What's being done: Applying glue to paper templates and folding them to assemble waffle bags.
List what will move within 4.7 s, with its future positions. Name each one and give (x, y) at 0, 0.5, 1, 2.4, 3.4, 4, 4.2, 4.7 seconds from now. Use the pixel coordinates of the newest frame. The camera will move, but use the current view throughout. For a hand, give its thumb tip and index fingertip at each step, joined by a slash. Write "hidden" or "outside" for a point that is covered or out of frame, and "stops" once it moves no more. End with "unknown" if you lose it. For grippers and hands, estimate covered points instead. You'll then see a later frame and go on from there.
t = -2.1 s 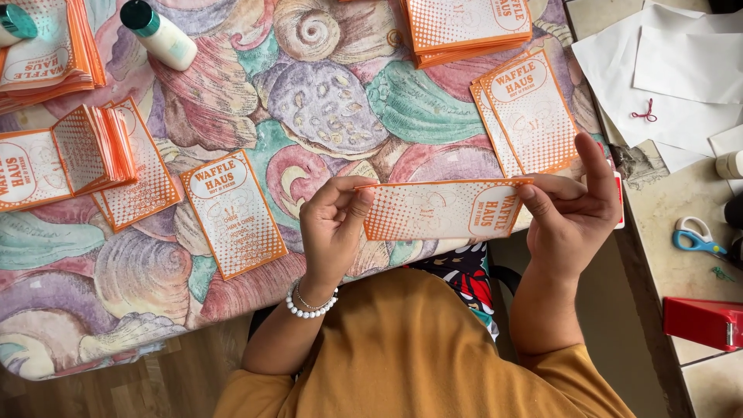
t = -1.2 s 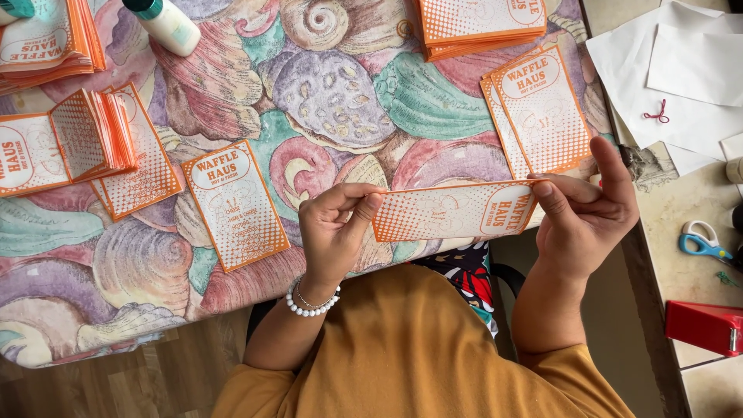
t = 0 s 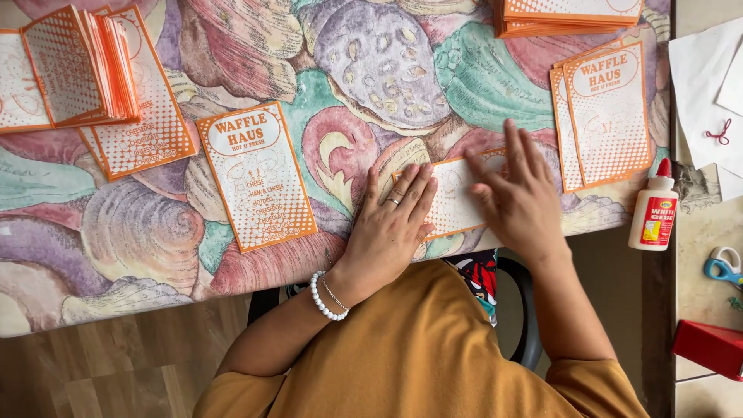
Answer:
orange and white Waffle Haus paper bag: (460, 195) (460, 197) (454, 197) (617, 135) (611, 108) (645, 104) (623, 114) (623, 114)
orange and white Waffle Haus paper bag: (255, 176) (255, 176) (255, 176) (259, 180) (440, 161) (439, 155) (440, 158) (451, 165)
left hand: (435, 225)/(436, 181) (426, 229)/(428, 183) (418, 235)/(419, 186) (331, 244)/(292, 198) (471, 220)/(467, 219) (475, 217)/(467, 215) (479, 212)/(466, 210) (423, 255)/(417, 210)
right hand: (469, 186)/(463, 152) (507, 174)/(501, 146) (471, 193)/(467, 154) (655, 178)/(674, 134) (607, 142)/(706, 97) (656, 130)/(732, 102) (504, 250)/(527, 227) (472, 248)/(495, 197)

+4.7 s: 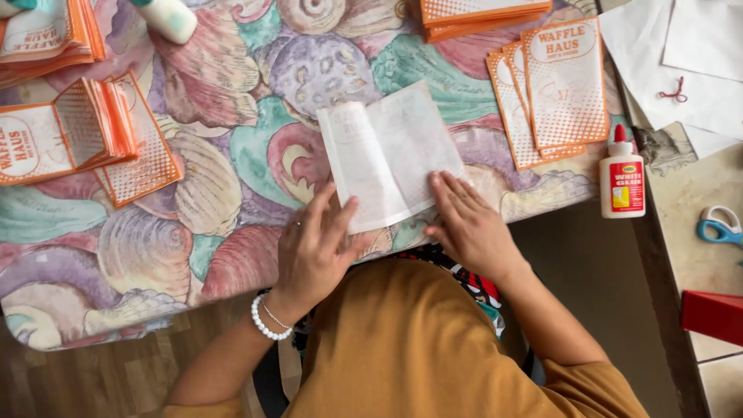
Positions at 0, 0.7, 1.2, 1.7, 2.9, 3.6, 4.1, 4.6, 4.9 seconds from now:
orange and white Waffle Haus paper bag: (392, 157) (395, 148) (388, 146) (392, 137) (384, 135) stops
white glue bottle with red nozzle: (622, 180) (622, 180) (670, 189) (704, 191) (430, 218) (457, 198) (477, 193) (470, 195) (482, 191)
left hand: (370, 239)/(350, 196) (375, 191)/(393, 171) (361, 185)/(379, 162) (363, 188)/(382, 164) (368, 210)/(379, 163) stops
right hand: (419, 229)/(431, 178) (571, 201)/(631, 173) (654, 207)/(657, 228) (714, 191)/(701, 198) (403, 214)/(446, 228) (432, 192)/(472, 215) (453, 183)/(485, 203) (447, 186)/(481, 207) (460, 181)/(492, 201)

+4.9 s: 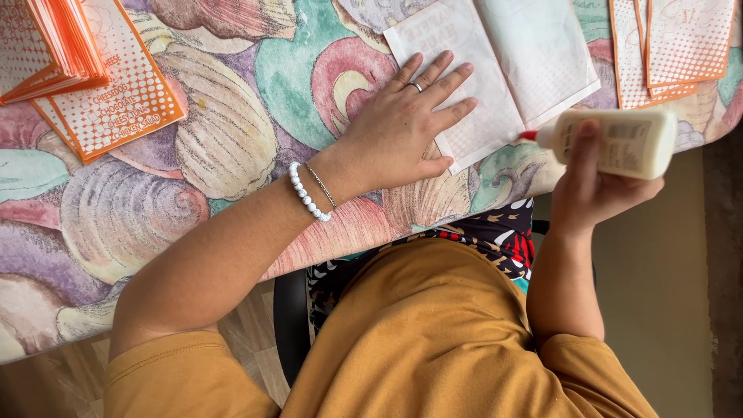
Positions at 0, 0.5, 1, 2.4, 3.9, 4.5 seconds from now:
orange and white Waffle Haus paper bag: (492, 64) (492, 65) (491, 66) (459, 93) (438, 92) (438, 93)
white glue bottle with red nozzle: (607, 142) (586, 151) (613, 143) (664, 183) (504, 203) (500, 209)
left hand: (448, 164)/(474, 104) (448, 164)/(472, 102) (448, 163)/(474, 103) (469, 162)/(487, 132) (423, 186)/(450, 147) (423, 183)/(452, 146)
right hand: (591, 127)/(630, 153) (569, 138)/(619, 162) (599, 124)/(620, 130) (643, 177)/(661, 172) (476, 200)/(546, 214) (473, 204)/(541, 222)

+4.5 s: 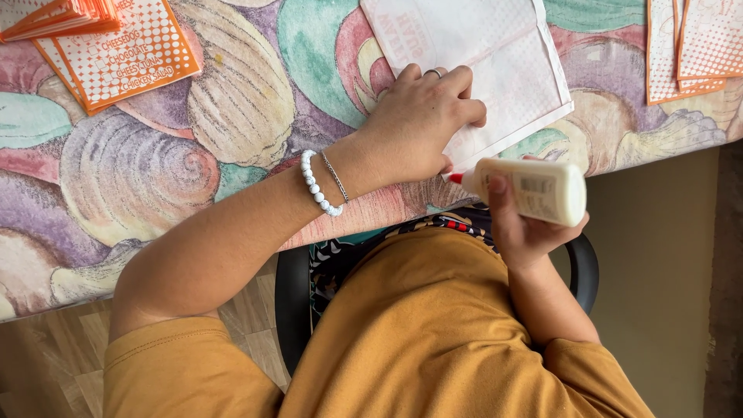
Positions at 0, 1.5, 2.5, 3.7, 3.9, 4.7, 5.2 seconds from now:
orange and white Waffle Haus paper bag: (467, 65) (466, 65) (466, 55) (467, 57) (503, 45) (456, 61) (547, 108)
white glue bottle with red nozzle: (522, 189) (608, 149) (668, 118) (739, 136) outside outside outside
left hand: (442, 160)/(476, 122) (443, 169)/(473, 122) (440, 163)/(471, 124) (442, 172)/(473, 124) (469, 117)/(487, 70) (400, 58)/outside (470, 136)/(519, 68)
right hand: (493, 184)/(567, 203) (593, 132)/(641, 136) (655, 101)/(694, 105) outside outside outside/(724, 159) (570, 223)/(572, 210)

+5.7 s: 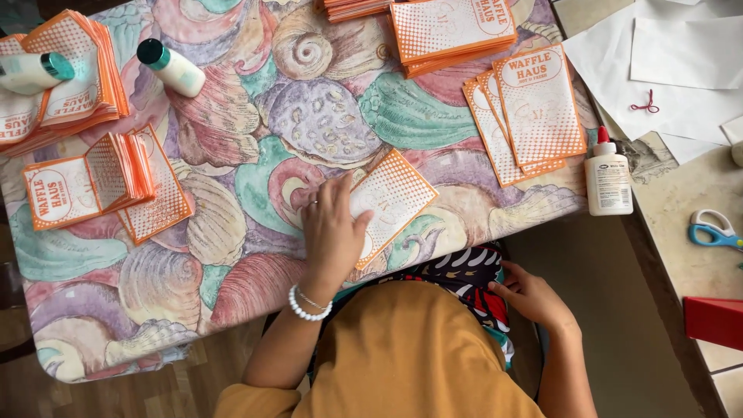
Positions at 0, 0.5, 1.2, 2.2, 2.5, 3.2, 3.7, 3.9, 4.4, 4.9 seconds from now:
orange and white Waffle Haus paper bag: (383, 209) (405, 211) (412, 229) (391, 233) (382, 228) (405, 219) (412, 233) (414, 239) (411, 238) (399, 212)
left hand: (368, 211)/(349, 174) (400, 226)/(387, 210) (386, 210)/(383, 199) (369, 246)/(366, 243) (329, 230)/(332, 225) (351, 221)/(349, 216) (342, 232)/(348, 227) (343, 235)/(348, 231) (336, 230)/(348, 226) (371, 243)/(363, 208)
right hand: (491, 286)/(501, 265) (463, 224)/(523, 159) (454, 204)/(507, 152) (420, 217)/(422, 219) (417, 224)/(428, 176) (458, 211)/(487, 148) (475, 211)/(515, 165) (477, 216)/(519, 168) (493, 200)/(519, 155) (435, 164)/(430, 146)

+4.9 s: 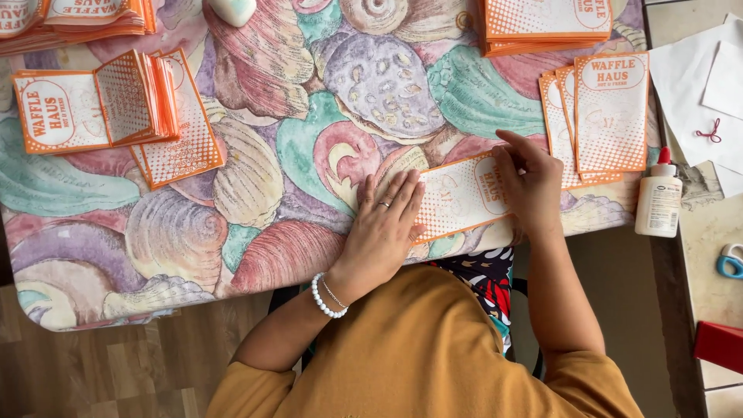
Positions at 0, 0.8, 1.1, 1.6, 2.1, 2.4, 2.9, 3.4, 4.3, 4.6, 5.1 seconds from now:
orange and white Waffle Haus paper bag: (457, 196) (457, 193) (456, 192) (450, 200) (458, 209) (504, 211) (601, 92) (644, 85) (600, 117) (607, 105) (567, 2)
small stack of Waffle Haus bags: (561, 128) (561, 128) (561, 128) (561, 128) (561, 128) (561, 128) (600, 116) (639, 95) (604, 111) (609, 101) (564, 5)
left hand: (427, 224)/(422, 185) (426, 229)/(421, 183) (419, 232)/(414, 186) (425, 236)/(415, 189) (451, 267)/(425, 210) (490, 276)/(482, 240) (601, 120)/(555, 87) (595, 100)/(583, 109) (553, 135)/(551, 121) (552, 126)/(560, 113) outside
right hand: (502, 151)/(502, 131) (500, 168)/(489, 145) (505, 168)/(495, 145) (450, 191)/(439, 167) (500, 244)/(553, 207) (527, 234)/(585, 188) (605, 121)/(668, 83) (623, 125)/(657, 112) (563, 153)/(599, 111) (649, 125)/outside outside

